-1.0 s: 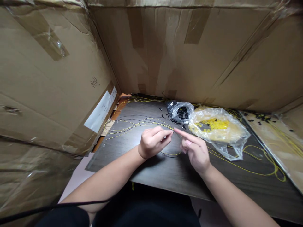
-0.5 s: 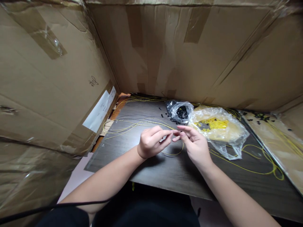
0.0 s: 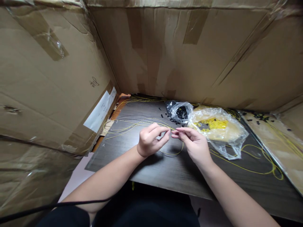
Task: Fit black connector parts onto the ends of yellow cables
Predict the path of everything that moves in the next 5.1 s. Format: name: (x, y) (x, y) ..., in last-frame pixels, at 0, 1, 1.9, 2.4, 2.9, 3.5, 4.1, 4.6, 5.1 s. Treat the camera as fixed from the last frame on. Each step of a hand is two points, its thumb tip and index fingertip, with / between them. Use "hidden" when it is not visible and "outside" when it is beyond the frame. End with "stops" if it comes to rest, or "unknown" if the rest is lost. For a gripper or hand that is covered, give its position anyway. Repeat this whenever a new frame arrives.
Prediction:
left hand: (169, 132)/(170, 131) (168, 132)/(169, 131) (173, 137)/(172, 136) stops
right hand: (180, 133)/(176, 130) (178, 135)/(174, 129) (179, 137)/(175, 131) (178, 136)/(177, 135) (177, 138)/(177, 138) (176, 139)/(175, 138) (176, 138)/(176, 137) (176, 139)/(176, 137) (178, 137)/(177, 135)

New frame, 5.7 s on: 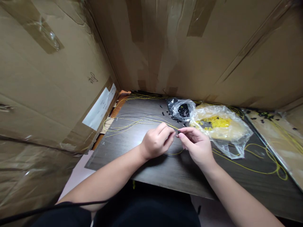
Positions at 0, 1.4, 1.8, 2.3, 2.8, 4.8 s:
thin yellow cable: (175, 154) (175, 158) (175, 160) (176, 159) (175, 159) (212, 128)

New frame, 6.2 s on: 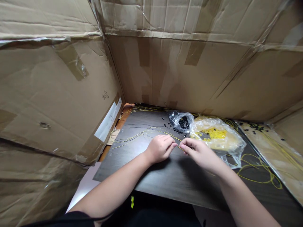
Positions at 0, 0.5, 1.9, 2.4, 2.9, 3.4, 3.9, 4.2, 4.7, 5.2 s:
thin yellow cable: (179, 146) (187, 139) (194, 172) (197, 170) (203, 174) (199, 176) (179, 158) (179, 159) (180, 161) (186, 174)
left hand: (176, 145)/(173, 146) (172, 137)/(170, 143) (179, 140)/(174, 141) (177, 140)/(172, 142) (178, 146)/(173, 145) (177, 142)/(171, 142) (178, 143)/(172, 144) stops
right hand: (180, 146)/(180, 151) (199, 140)/(201, 145) (175, 149)/(177, 154) (180, 147)/(178, 151) (179, 149)/(178, 154) (181, 152)/(178, 151) (182, 157)/(176, 158) (183, 160)/(175, 162) (184, 164)/(174, 164) (177, 157)/(183, 166)

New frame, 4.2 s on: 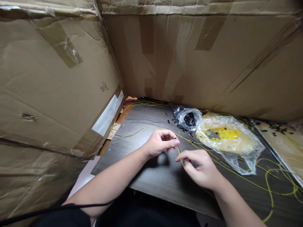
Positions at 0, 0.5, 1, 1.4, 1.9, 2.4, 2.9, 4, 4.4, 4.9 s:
thin yellow cable: (182, 161) (182, 163) (189, 179) (186, 185) (185, 185) (185, 187) (183, 144) (184, 159) stops
small black connector: hidden hidden hidden hidden hidden hidden (167, 123) (186, 143) (186, 144) (186, 146)
left hand: (183, 145)/(175, 144) (181, 143)/(174, 142) (182, 144)/(175, 142) (184, 146)/(175, 143) (183, 145)/(175, 142) (180, 140)/(174, 139) (167, 123)/(167, 126) (187, 148)/(186, 144) (187, 148)/(186, 146) (188, 150)/(186, 148)
right hand: (186, 162)/(177, 164) (187, 166)/(175, 166) (180, 159)/(186, 169) (181, 166)/(191, 173) (179, 164)/(187, 171) (176, 164)/(184, 171) (195, 149)/(189, 139) (190, 149)/(190, 146) (191, 149)/(191, 149) (192, 149)/(192, 148)

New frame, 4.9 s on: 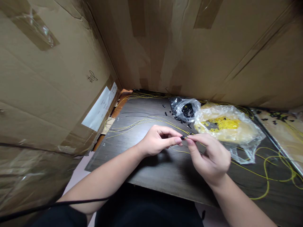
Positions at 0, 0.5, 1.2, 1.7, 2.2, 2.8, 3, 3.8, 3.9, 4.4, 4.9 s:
thin yellow cable: (182, 152) (183, 153) (181, 153) (180, 154) (180, 153) (179, 153) (179, 153) (180, 153) (180, 153) (180, 156) (175, 163)
left hand: (184, 141)/(183, 140) (184, 141)/(184, 143) (183, 140)/(181, 145) stops

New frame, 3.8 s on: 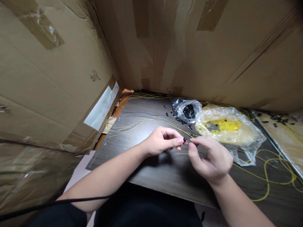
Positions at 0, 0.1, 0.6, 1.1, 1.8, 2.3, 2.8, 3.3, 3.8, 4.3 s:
thin yellow cable: (182, 154) (182, 154) (182, 156) (177, 163) (174, 163) (172, 167) stops
right hand: (190, 145)/(191, 142) (191, 145)/(191, 142) (189, 146)/(189, 146) (194, 145)/(193, 137) (186, 145)/(185, 140) (186, 144)/(184, 142) (188, 142)/(184, 138) (189, 143)/(187, 141) (188, 146)/(188, 144) (188, 145)/(188, 147)

